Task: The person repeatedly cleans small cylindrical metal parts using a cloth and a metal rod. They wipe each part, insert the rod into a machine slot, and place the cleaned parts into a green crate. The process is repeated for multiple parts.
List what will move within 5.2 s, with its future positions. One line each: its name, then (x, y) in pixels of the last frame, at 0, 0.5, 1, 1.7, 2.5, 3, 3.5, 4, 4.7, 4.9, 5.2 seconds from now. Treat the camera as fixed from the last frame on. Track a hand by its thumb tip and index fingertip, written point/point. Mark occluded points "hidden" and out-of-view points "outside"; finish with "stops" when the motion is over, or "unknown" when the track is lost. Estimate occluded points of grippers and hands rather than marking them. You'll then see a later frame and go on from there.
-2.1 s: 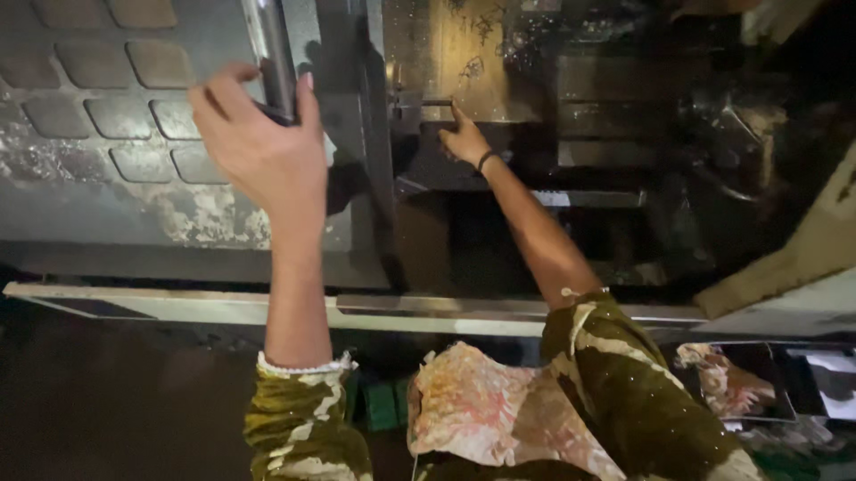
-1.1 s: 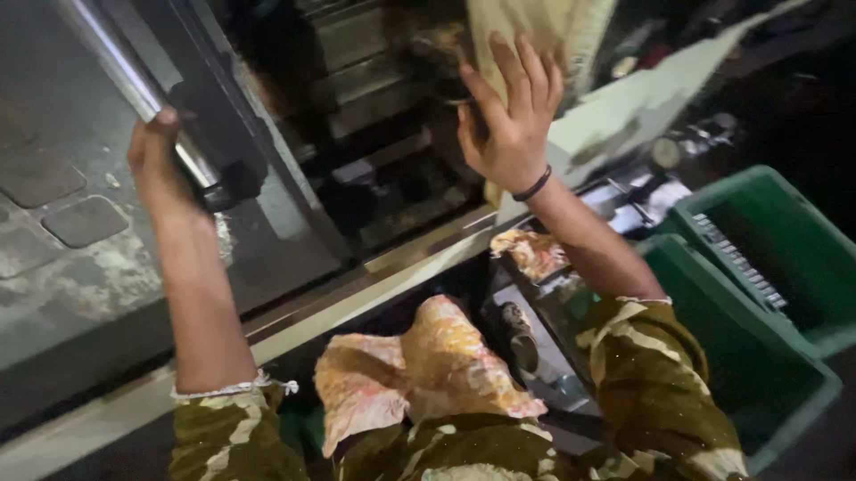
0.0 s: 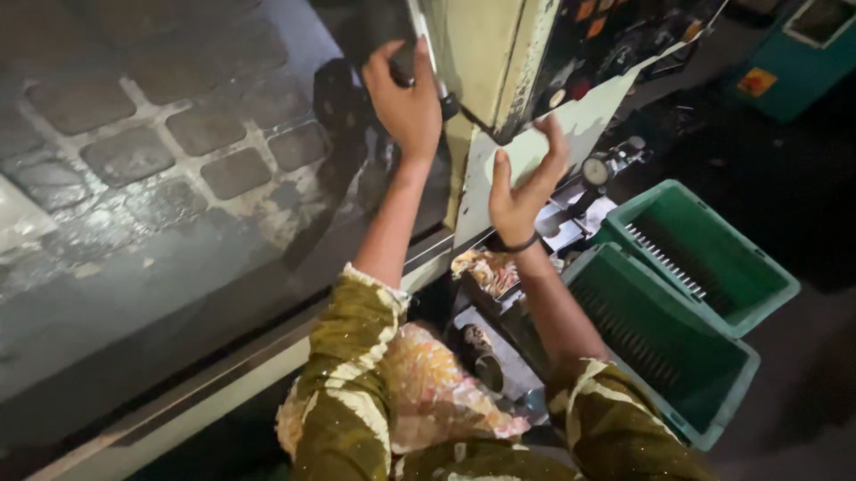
grey sliding machine door with steel handle: (187, 180) (294, 203) stops
small cylindrical metal shaft: hidden (359, 329) (362, 381) (367, 384) (371, 381) (375, 382) hidden hidden (505, 349) (506, 352) (511, 354)
flat metal gauge plate with hole: hidden hidden hidden hidden hidden hidden (408, 337) (490, 293) (512, 338) stops
left hand: (420, 53)/(404, 58) (329, 309)/(349, 309) (333, 385)/(346, 381) (347, 373)/(348, 372) (349, 367)/(353, 371) (357, 366)/(356, 373) (385, 334)/(403, 332) (451, 319)/(457, 310) (495, 340)/(494, 331) (492, 333)/(493, 334) (487, 326)/(492, 331)
right hand: (498, 155)/(550, 121) (380, 298)/(391, 269) (365, 376)/(363, 357) (361, 387)/(363, 378) (364, 386)/(370, 378) (370, 386)/(372, 374) (409, 336)/(410, 329) (501, 292)/(495, 291) (521, 335)/(514, 343) (520, 342)/(513, 344) (524, 354)/(518, 349)

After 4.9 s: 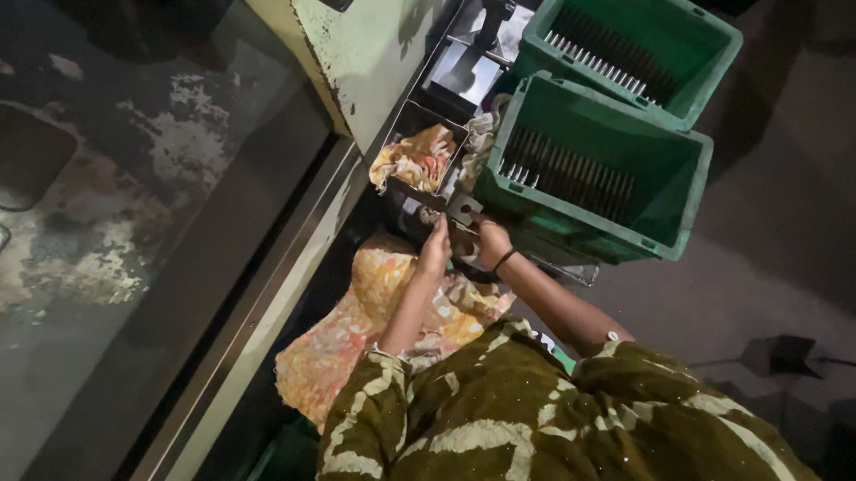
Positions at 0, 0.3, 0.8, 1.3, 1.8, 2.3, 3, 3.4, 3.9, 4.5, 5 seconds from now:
small cylindrical metal shaft: (464, 227) (469, 228) (470, 232) (473, 233) (469, 234) (466, 235) (467, 239) (465, 237) (403, 251) hidden hidden
small yellow floral rag: (415, 158) (415, 158) (415, 158) (415, 158) (415, 158) (415, 158) (415, 158) (415, 158) (391, 157) (318, 258) (346, 274)
left hand: (442, 220)/(444, 214) (433, 218)/(441, 212) (429, 220)/(443, 215) (431, 219)/(456, 216) (425, 218)/(456, 209) (431, 214)/(455, 211) (440, 212)/(448, 209) (430, 217)/(444, 213) (367, 245)/(386, 233) (330, 264)/(338, 247) (349, 284)/(362, 278)
right hand: (474, 209)/(468, 213) (482, 219)/(475, 215) (480, 225)/(474, 223) (481, 225)/(475, 219) (479, 223)/(472, 221) (472, 214)/(469, 215) (468, 208)/(477, 199) (478, 221)/(488, 206) (397, 192)/(390, 162) (352, 273)/(340, 237) (437, 219)/(422, 200)

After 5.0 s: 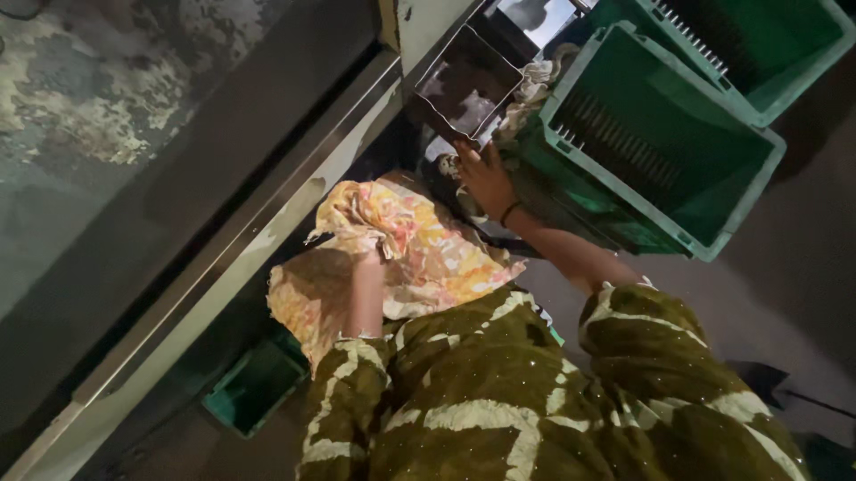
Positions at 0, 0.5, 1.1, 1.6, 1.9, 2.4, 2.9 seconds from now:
small yellow floral rag: (364, 216) (382, 243) (393, 260) (395, 297) (402, 261) (433, 226) (447, 178)
left hand: (365, 227)/(379, 224) (363, 238)/(379, 220) (399, 251)/(414, 232) (395, 272)/(409, 253) (415, 246)/(412, 227) (445, 228)/(448, 210) (471, 159)/(459, 136)
right hand: (469, 181)/(457, 157) (401, 232)/(401, 192) (429, 254)/(435, 215) (417, 282)/(417, 250) (425, 249)/(436, 214) (455, 223)/(474, 186) (494, 200)/(504, 149)

